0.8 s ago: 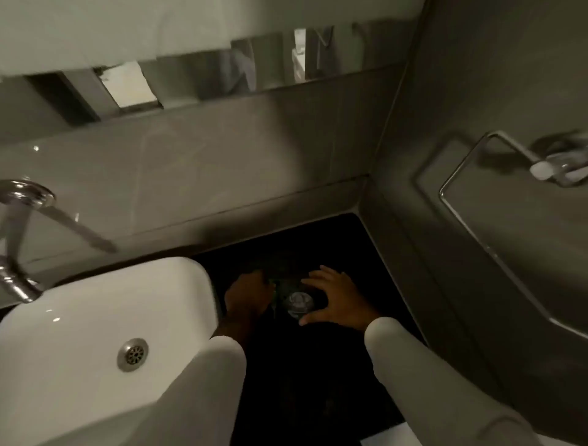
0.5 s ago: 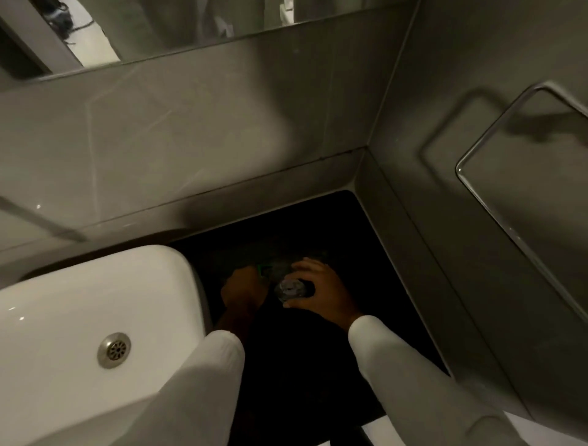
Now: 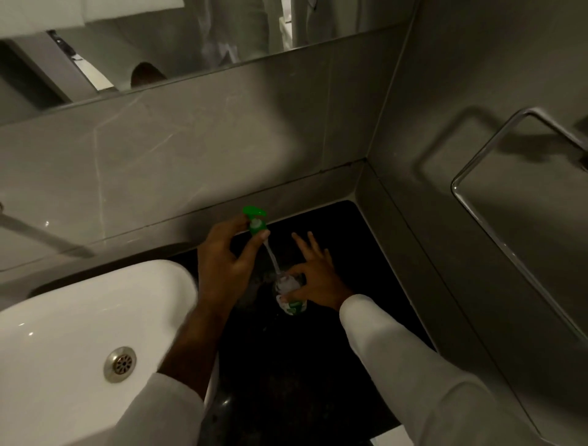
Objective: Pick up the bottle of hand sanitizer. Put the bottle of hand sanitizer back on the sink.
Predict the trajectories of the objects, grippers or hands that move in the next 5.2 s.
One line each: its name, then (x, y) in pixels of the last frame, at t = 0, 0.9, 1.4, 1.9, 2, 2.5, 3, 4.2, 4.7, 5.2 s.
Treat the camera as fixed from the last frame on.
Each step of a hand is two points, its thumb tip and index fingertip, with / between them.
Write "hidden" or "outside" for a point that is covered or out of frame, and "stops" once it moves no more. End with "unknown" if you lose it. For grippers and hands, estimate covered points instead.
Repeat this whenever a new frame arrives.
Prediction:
green pump cap with tube: (257, 223) (280, 272) (288, 270) (288, 273) (291, 269) (290, 267) (287, 270) (283, 280) (289, 296) (293, 298)
small clear sanitizer bottle: (290, 295) (293, 297) (293, 296) (295, 297) (295, 296) (295, 295) (294, 296) (292, 298) (293, 304) (294, 310)
left hand: (262, 232)/(252, 217) (289, 281)/(282, 261) (290, 286)/(274, 253) (294, 282)/(278, 255) (289, 285)/(281, 256) (295, 282)/(283, 270) (291, 285)/(289, 273) (278, 273)/(294, 272) (277, 293)/(297, 289) (281, 311)/(291, 271)
right hand: (279, 298)/(285, 284) (282, 298)/(285, 276) (286, 297)/(289, 280) (287, 298)/(291, 272) (287, 297)/(293, 267) (288, 299)/(289, 282) (285, 297)/(285, 275) (287, 302)/(288, 284) (287, 312)/(289, 291) (299, 324)/(300, 272)

